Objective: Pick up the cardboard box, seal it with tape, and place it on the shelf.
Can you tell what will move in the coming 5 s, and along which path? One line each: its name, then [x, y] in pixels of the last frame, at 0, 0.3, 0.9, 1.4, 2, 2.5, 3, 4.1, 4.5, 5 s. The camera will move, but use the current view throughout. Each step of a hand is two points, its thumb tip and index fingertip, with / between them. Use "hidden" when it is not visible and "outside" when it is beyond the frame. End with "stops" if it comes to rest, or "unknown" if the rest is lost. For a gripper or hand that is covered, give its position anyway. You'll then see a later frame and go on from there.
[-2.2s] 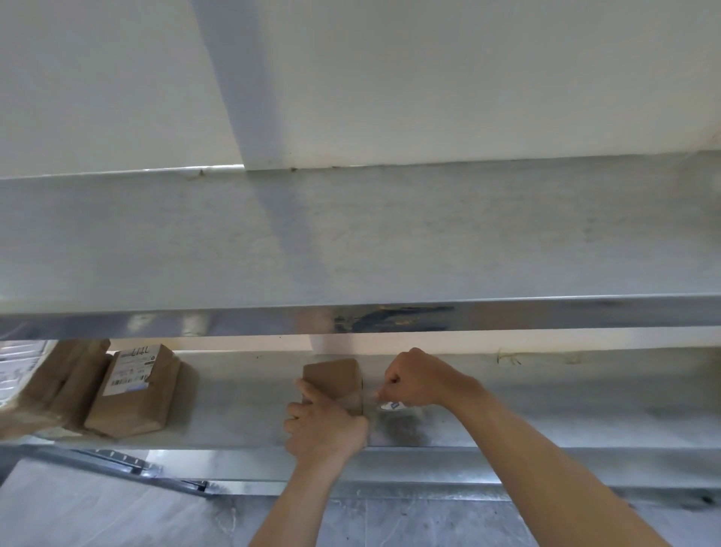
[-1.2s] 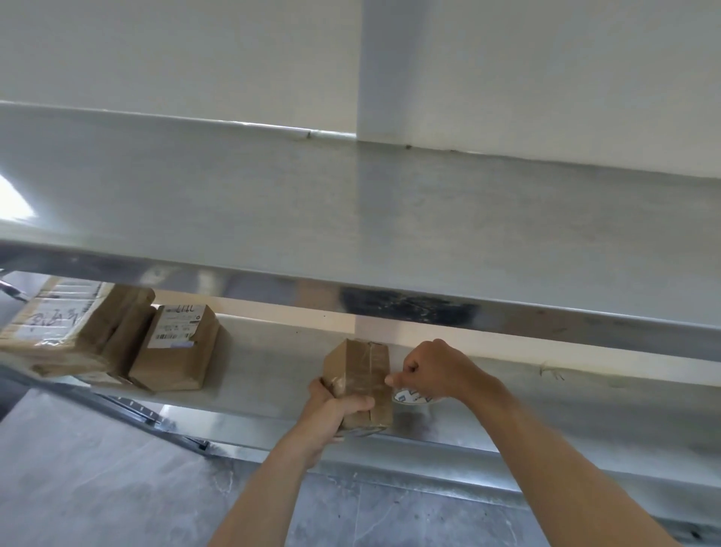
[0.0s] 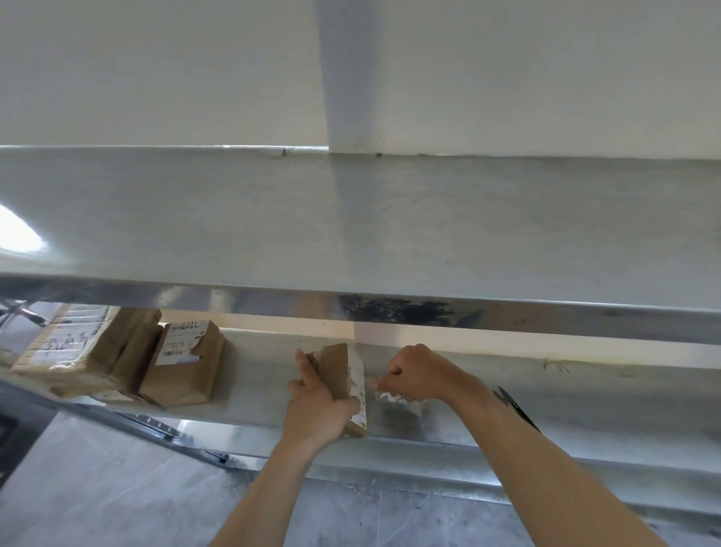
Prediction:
small cardboard box: [340, 386] [357, 394] [356, 395] [357, 387] [361, 394] [366, 400] [353, 402] [361, 398] [353, 403] [351, 414]
roll of clear tape: [397, 396] [417, 404] [408, 399] [404, 397] [417, 401] [422, 410] [406, 412] [413, 406] [394, 406] [407, 401]
left hand: [358, 404]/[297, 348] [365, 411]/[310, 358] [360, 407]/[334, 358] [391, 408]/[335, 349] [379, 407]/[324, 348] [372, 410]/[335, 371] [351, 404]/[324, 354] [365, 416]/[326, 362] [347, 400]/[339, 355] [387, 375]/[393, 391]
right hand: [374, 382]/[404, 392] [391, 389]/[419, 401] [376, 387]/[401, 394] [382, 380]/[408, 394] [389, 386]/[417, 399] [388, 391]/[419, 406] [369, 395]/[403, 407] [390, 390]/[420, 400] [369, 393]/[393, 401] [390, 385]/[397, 390]

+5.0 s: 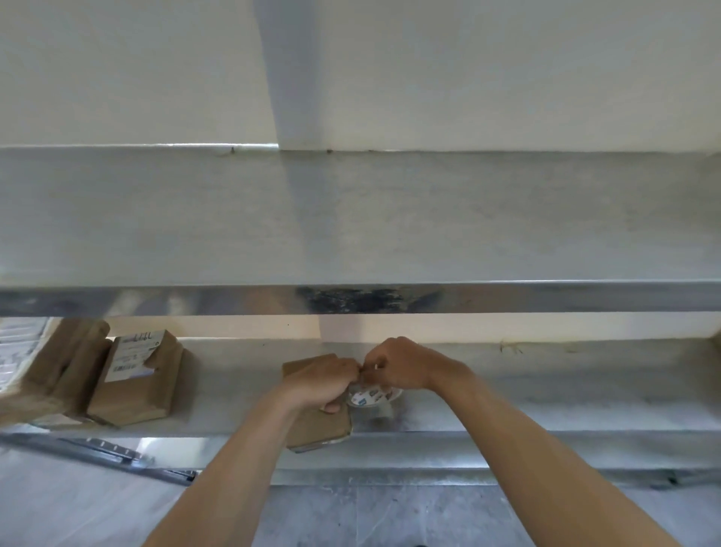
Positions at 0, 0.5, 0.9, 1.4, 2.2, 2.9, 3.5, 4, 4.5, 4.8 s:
small cardboard box: [318, 412] [331, 416] [332, 418] [331, 423] [323, 438] [323, 440] [324, 438] [327, 432] [326, 413] [326, 413]
roll of clear tape: [373, 394] [389, 373] [396, 372] [394, 375] [391, 373] [391, 374] [391, 374] [395, 369] [399, 381] [398, 389]
black thread snips: [470, 385] [470, 383] [471, 381] [469, 399] [363, 424] [364, 417] [360, 416] [446, 400] [466, 412] [466, 412]
left hand: [352, 369]/[358, 385] [381, 366]/[381, 388] [376, 370]/[377, 385] [384, 368]/[379, 379] [379, 369]/[377, 386] [377, 366]/[380, 383] [376, 364]/[381, 381] [377, 364]/[383, 378] [385, 376]/[388, 388] [368, 392]/[379, 385]
right hand: [355, 379]/[363, 384] [370, 388]/[378, 377] [460, 381]/[467, 371] [474, 401]/[479, 407] [367, 420]/[365, 443] [370, 417]/[361, 436] [363, 412]/[354, 434] [455, 409]/[451, 409] [393, 380]/[382, 345] [404, 385]/[397, 375]

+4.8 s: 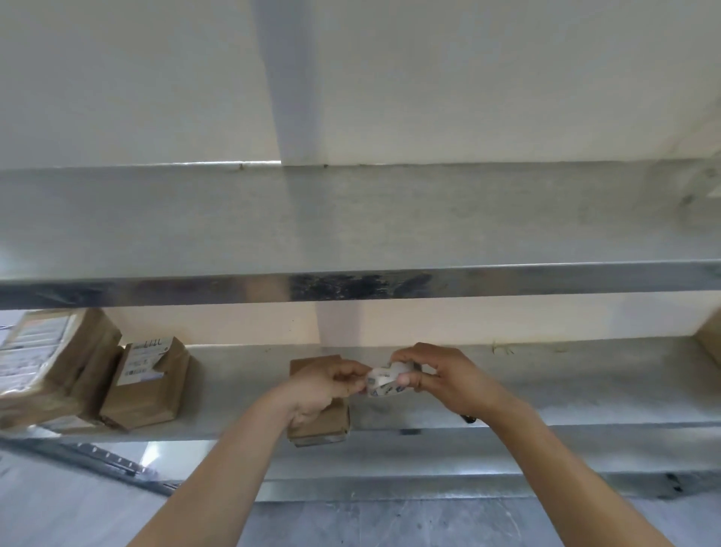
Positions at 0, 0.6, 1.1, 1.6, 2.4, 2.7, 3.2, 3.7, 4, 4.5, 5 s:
small cardboard box: [321, 411] [321, 411] [321, 411] [321, 411] [321, 411] [321, 411] [301, 391] [325, 389] [368, 386] [453, 434] outside
roll of clear tape: [392, 379] [402, 375] [414, 385] [409, 383] [390, 369] [396, 362] [399, 368] stops
left hand: [365, 386]/[374, 378] [369, 369]/[371, 371] [372, 373]/[377, 386] [385, 393]/[389, 398] [341, 377]/[351, 370] [287, 367]/[291, 377] [282, 382]/[287, 380] [324, 404]/[299, 370] [351, 396]/[322, 355] [456, 444]/[415, 367] outside
right hand: [397, 376]/[391, 368] [411, 381]/[407, 371] [422, 393]/[413, 376] [418, 402]/[415, 387] [394, 386]/[392, 369] [396, 381]/[398, 380] [330, 385]/[343, 378] [357, 388]/[359, 376] [395, 388]/[407, 385] [495, 449]/[498, 466] outside

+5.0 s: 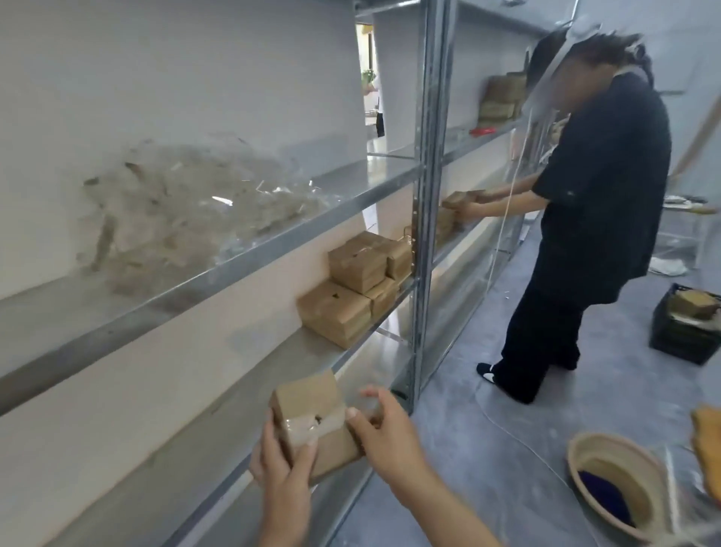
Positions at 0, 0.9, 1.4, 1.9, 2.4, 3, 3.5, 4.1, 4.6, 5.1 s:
small cardboard box: [315, 426] [334, 292] [334, 305] [320, 310] [320, 310] hidden hidden hidden hidden hidden
left hand: [319, 443]/[275, 403] [329, 274]/[332, 277] [329, 269]/[322, 279] [284, 281]/[289, 275] outside/[94, 533] unknown
right hand: [351, 410]/[351, 402] [356, 257]/[359, 257] [354, 249]/[364, 269] [350, 241]/[337, 246] [217, 339]/[181, 379] outside unknown

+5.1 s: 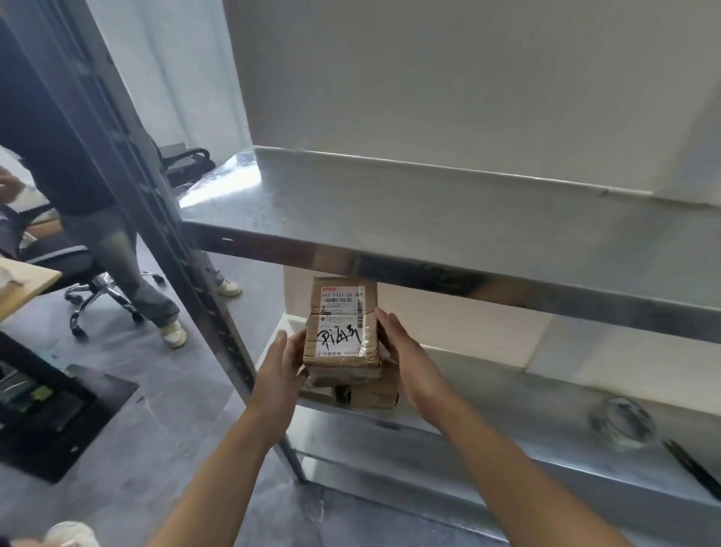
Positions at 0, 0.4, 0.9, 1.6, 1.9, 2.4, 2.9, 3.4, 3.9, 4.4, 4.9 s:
roll of clear tape: [625, 422] [625, 422] [625, 422] [625, 422] [625, 422] [625, 422] [625, 422] [621, 419] [662, 397] [661, 400] [629, 404]
cardboard box with handwritten label and red-printed tape: [342, 328] [493, 364] [618, 413] [583, 401] [606, 398] [600, 410] [594, 434] [580, 437] stops
left hand: [286, 332]/[316, 328] [441, 366]/[461, 362] [574, 418]/[593, 412] [553, 407]/[568, 397] [584, 401]/[587, 389] [580, 403]/[563, 382] [564, 420]/[565, 414] [528, 405]/[534, 395] [623, 387]/[628, 368] [651, 384]/[653, 377] [586, 388]/[593, 393]
right hand: [385, 313]/[357, 321] [590, 370]/[556, 353] outside/[720, 394] [675, 416]/[627, 413] [702, 400]/[650, 379] [706, 411]/[647, 399] [657, 414]/[626, 413] [650, 454]/[626, 422] [692, 415]/[675, 418] [708, 418]/[685, 412] [672, 409]/[665, 411]

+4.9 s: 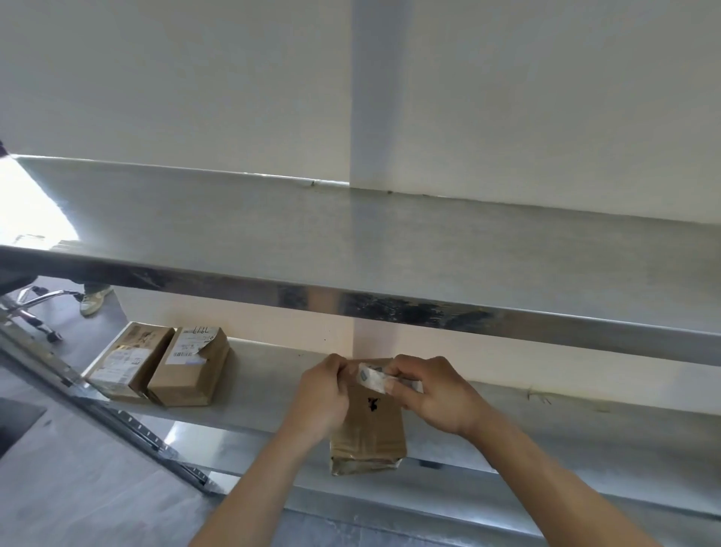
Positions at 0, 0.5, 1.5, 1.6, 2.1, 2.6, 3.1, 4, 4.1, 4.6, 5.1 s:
roll of clear tape: [386, 381] [400, 389] [417, 414] [416, 414] [413, 414] [419, 417] [435, 421] [386, 414] [385, 416] [385, 413] [398, 411]
cardboard box with handwritten label and red-printed tape: [368, 421] [368, 421] [368, 421] [368, 421] [367, 415] [366, 408] [358, 410] [340, 410] stops
left hand: [339, 369]/[348, 373] [326, 382]/[325, 398] [325, 414]/[323, 414] [322, 416]/[329, 410] [374, 393]/[330, 402] [415, 416]/[345, 371] [390, 414]/[325, 375] [341, 411]/[321, 383] [343, 398]/[326, 364] [379, 402]/[303, 366] [350, 411]/[310, 385]
right hand: [385, 381]/[385, 383] [381, 379]/[407, 390] [402, 399]/[430, 409] [399, 400]/[429, 409] [400, 401]/[425, 412] [404, 402]/[426, 412] [419, 403]/[446, 419] [364, 396]/[384, 407] [362, 396]/[382, 407] [363, 395]/[387, 406] [379, 394]/[405, 407]

